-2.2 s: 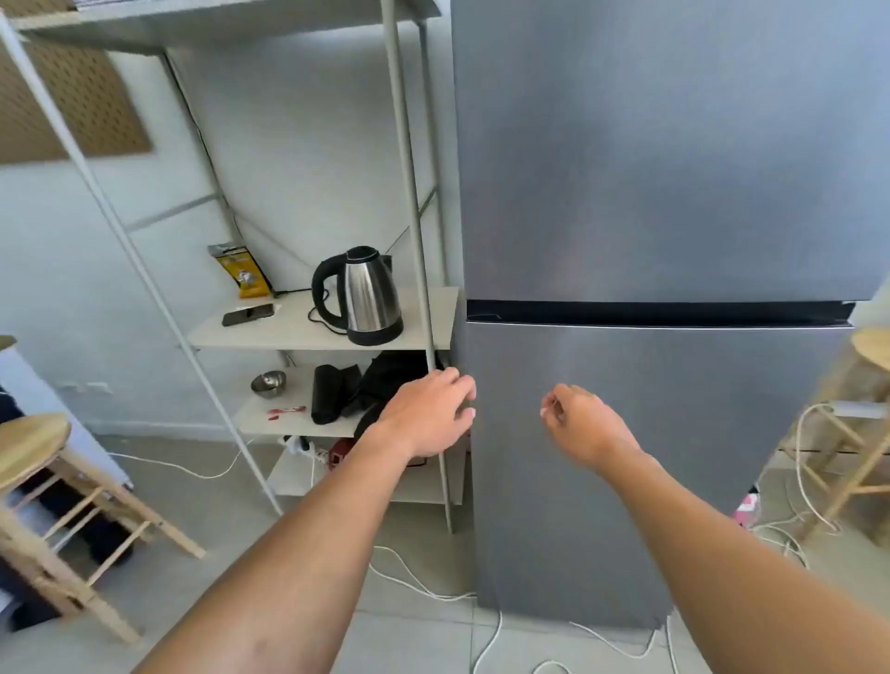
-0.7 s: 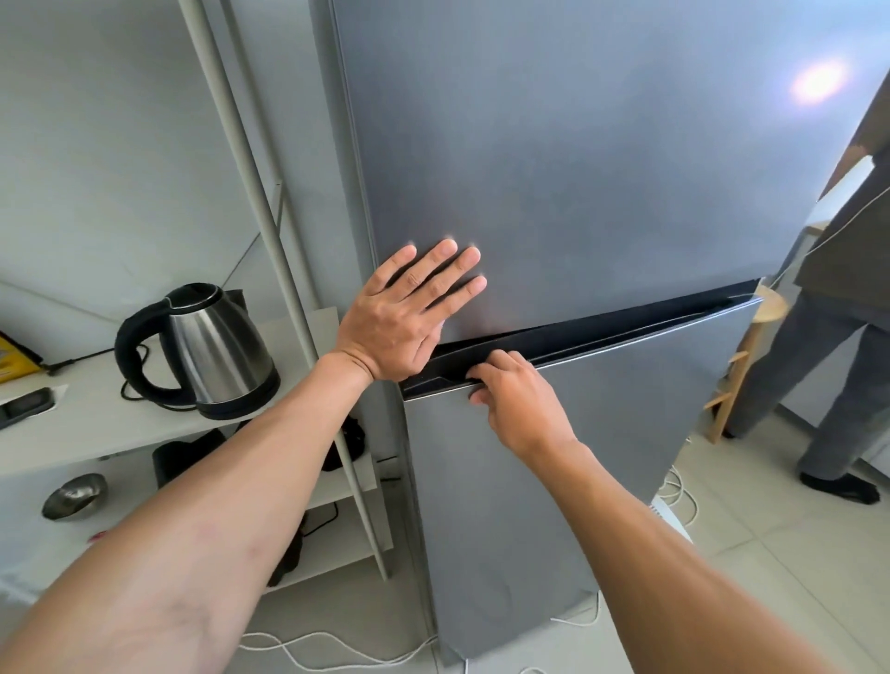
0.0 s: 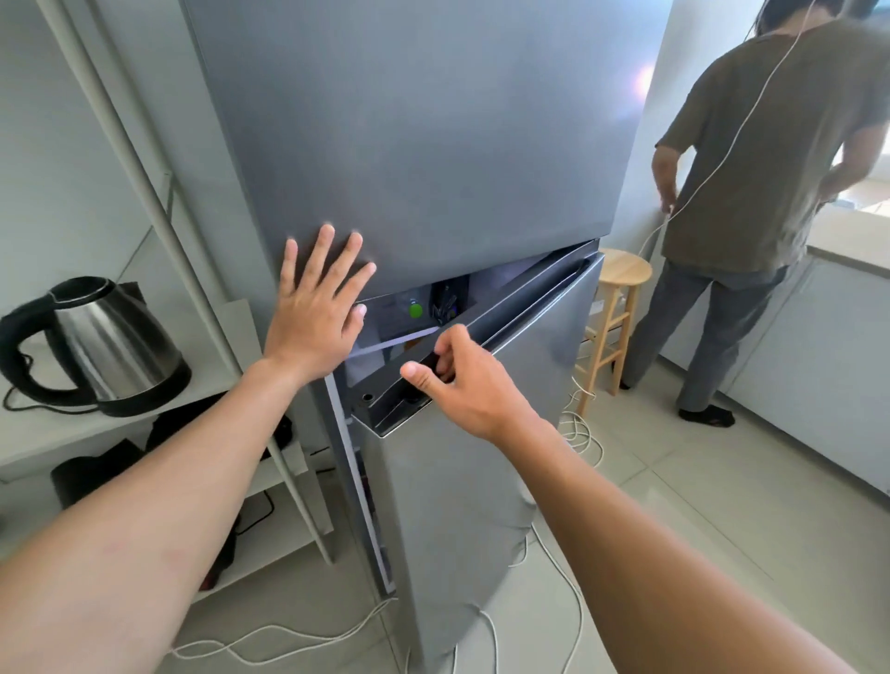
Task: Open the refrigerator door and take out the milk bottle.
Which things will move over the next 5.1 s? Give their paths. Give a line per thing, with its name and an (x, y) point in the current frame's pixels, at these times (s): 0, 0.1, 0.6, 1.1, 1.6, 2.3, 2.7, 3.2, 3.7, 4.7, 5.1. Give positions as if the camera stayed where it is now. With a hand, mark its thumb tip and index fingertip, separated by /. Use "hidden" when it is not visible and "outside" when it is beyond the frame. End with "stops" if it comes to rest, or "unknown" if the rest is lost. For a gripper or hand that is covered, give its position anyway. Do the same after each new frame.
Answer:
grey lower refrigerator door: (480, 479) (491, 495) (564, 486) (637, 495) (694, 491) (699, 480) (688, 458) stops
left hand: (358, 303)/(364, 262) (380, 327)/(383, 298) (490, 422)/(516, 405) (606, 529)/(613, 497) (787, 529)/(768, 511) (825, 520)/(803, 495) (692, 605)/(689, 528) (620, 614)/(600, 566) (605, 584)/(580, 548) (655, 585)/(600, 541) (640, 583)/(592, 541)
right hand: (403, 363)/(437, 359) (421, 366)/(453, 342) (563, 419)/(562, 382) (769, 447)/(738, 392) outside outside (841, 609)/(855, 582) (700, 589)/(704, 554) (637, 554)/(631, 508) (649, 555)/(639, 507) (651, 556)/(641, 507)

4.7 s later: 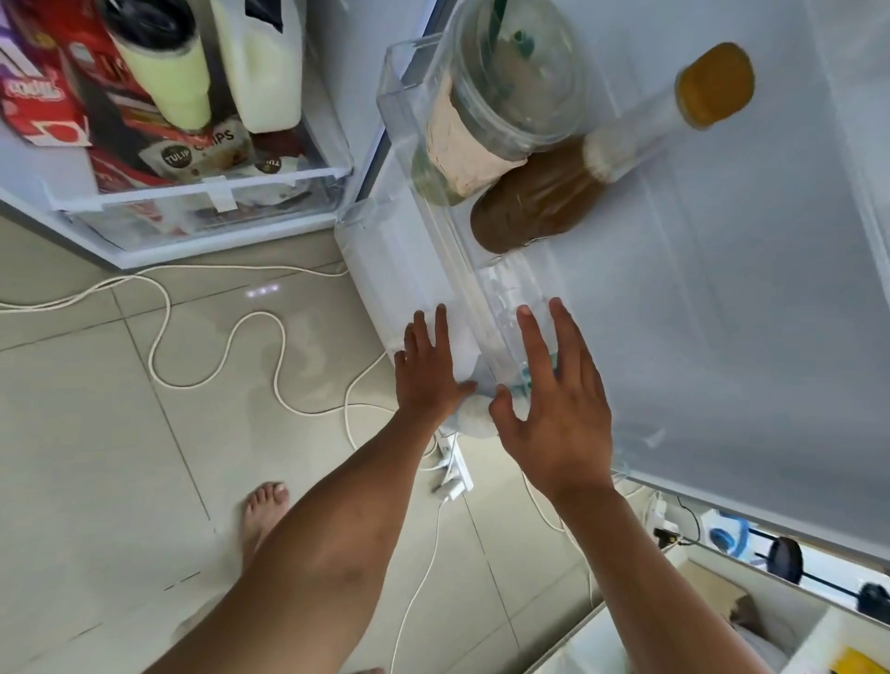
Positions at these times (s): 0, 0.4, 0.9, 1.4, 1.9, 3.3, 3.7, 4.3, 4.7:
grey lower refrigerator door: (667, 278) (667, 278) (667, 278) (667, 278) (667, 278) outside outside hidden hidden
white plastic milk bottle: (466, 375) (450, 360) (432, 333) (364, 348) (302, 396) hidden hidden hidden hidden
white bottle cap: hidden hidden (428, 314) (364, 326) (315, 311) hidden hidden hidden hidden
left hand: (483, 381)/(437, 309) (465, 374)/(426, 305) (447, 376)/(408, 302) (375, 399)/(340, 302) (319, 427)/(271, 290) unknown
right hand: (501, 383)/(530, 310) (504, 383)/(533, 309) (500, 388)/(532, 311) (496, 392)/(525, 312) (455, 411)/(496, 320) unknown

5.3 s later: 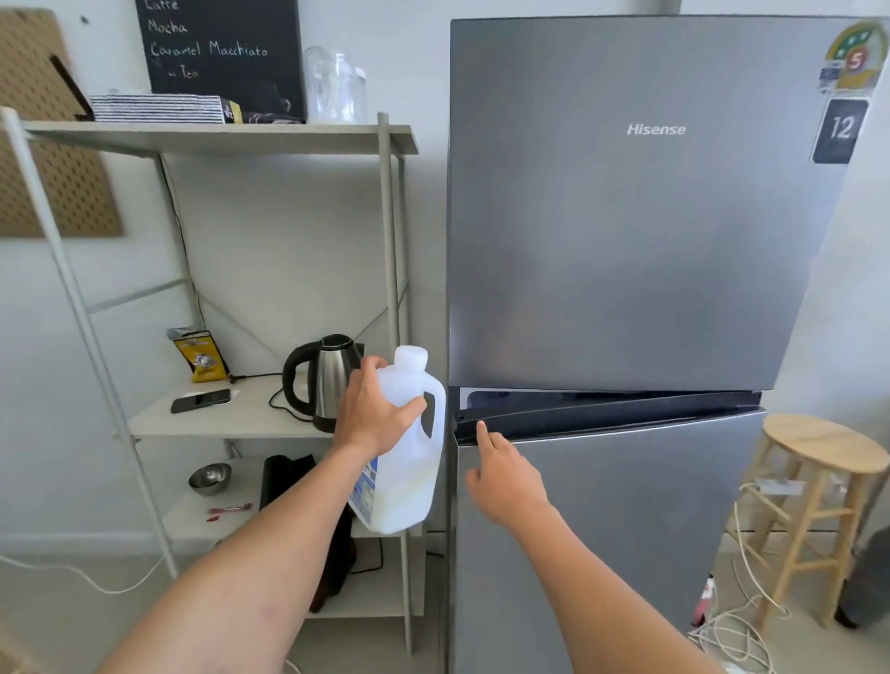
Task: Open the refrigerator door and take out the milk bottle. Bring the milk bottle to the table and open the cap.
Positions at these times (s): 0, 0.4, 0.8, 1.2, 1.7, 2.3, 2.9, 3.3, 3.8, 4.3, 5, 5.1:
grey lower refrigerator door: (598, 556) (586, 544) (586, 535) (599, 544) (599, 544) (599, 544) hidden hidden hidden hidden hidden hidden
white plastic milk bottle: (400, 446) (403, 438) (393, 431) (400, 446) (421, 501) outside hidden hidden hidden hidden hidden hidden
white bottle cap: (410, 357) (413, 357) (403, 358) (405, 368) (402, 407) (305, 576) hidden hidden hidden hidden hidden hidden
left hand: (418, 398)/(385, 369) (421, 397)/(392, 370) (410, 395)/(384, 370) (413, 409)/(388, 383) (431, 453)/(381, 424) (363, 663)/(268, 623) unknown
right hand: (476, 466)/(484, 418) (474, 432)/(490, 393) (467, 428)/(479, 392) (426, 430)/(427, 441) (441, 468)/(444, 479) (370, 636)/(387, 657) unknown

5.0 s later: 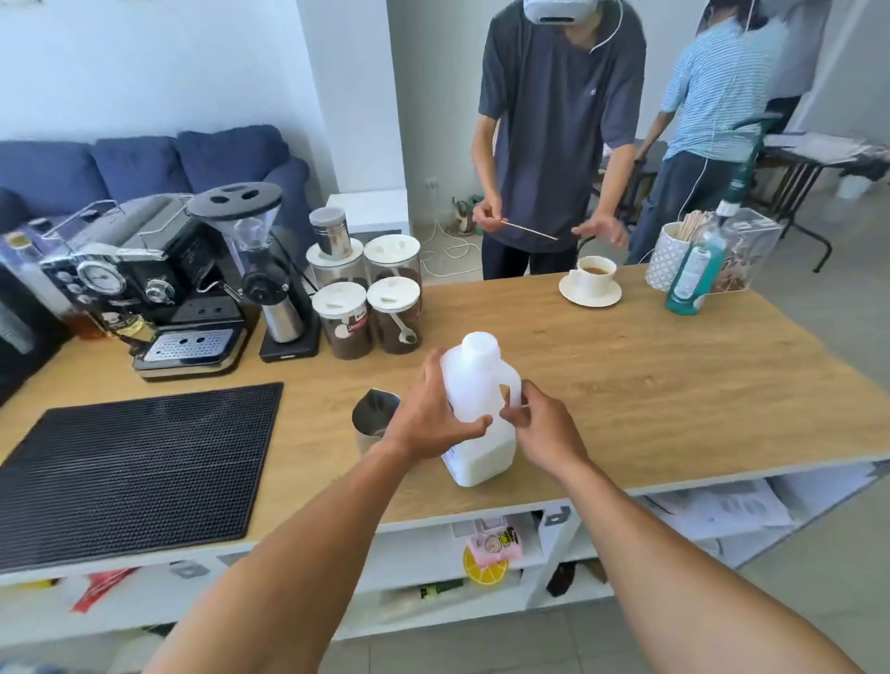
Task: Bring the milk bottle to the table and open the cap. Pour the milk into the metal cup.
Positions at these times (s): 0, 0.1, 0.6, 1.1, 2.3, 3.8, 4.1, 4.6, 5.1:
white plastic milk bottle: (480, 414) (471, 406) (465, 394) (464, 394) (468, 395) (466, 398) (455, 401) (440, 401) (464, 401)
white bottle cap: (480, 345) (470, 338) (462, 332) (458, 334) (464, 312) (525, 470) stops
left hand: (490, 419)/(448, 348) (481, 410)/(439, 342) (484, 403)/(435, 353) (478, 405)/(436, 364) (481, 403)/(439, 365) (426, 450)/(392, 434) (401, 458)/(396, 467) (373, 450)/(381, 480) (379, 447)/(368, 480)
right hand: (507, 408)/(507, 406) (498, 401)/(499, 399) (480, 309)/(488, 312) (436, 338)/(470, 334) (449, 324)/(443, 304) (510, 376)/(497, 381) (486, 385)/(484, 409) (449, 362)/(453, 386) (440, 358)/(468, 374)

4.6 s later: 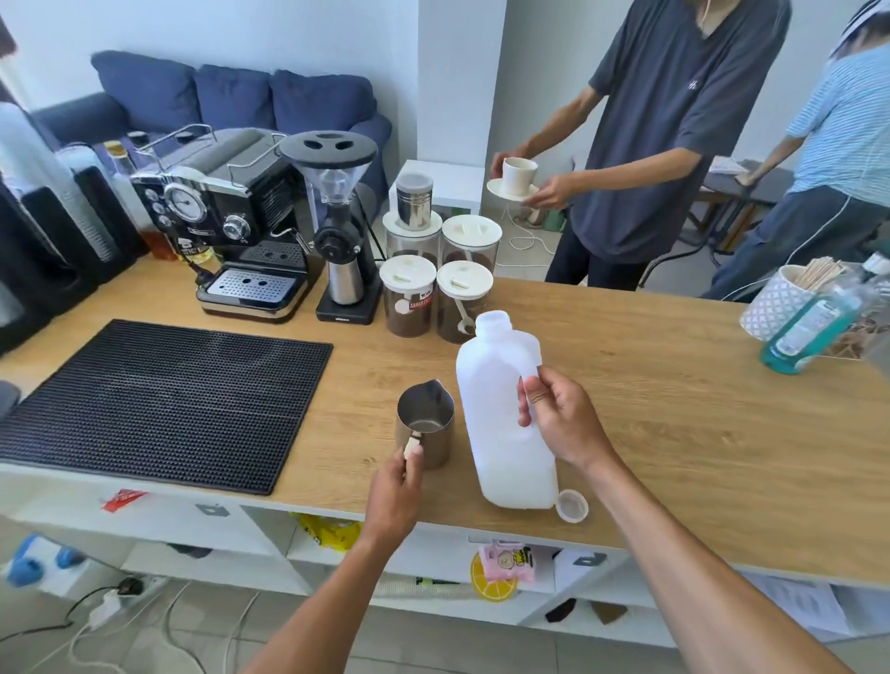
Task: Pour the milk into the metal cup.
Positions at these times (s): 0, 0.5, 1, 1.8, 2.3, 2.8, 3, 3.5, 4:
white plastic milk bottle: (505, 416) (532, 422) (528, 432) (523, 431) (528, 424) stops
right hand: (525, 375)/(523, 402) (515, 368)/(543, 393) (495, 394)/(525, 409) (488, 401)/(512, 410) (479, 395)/(506, 403) stops

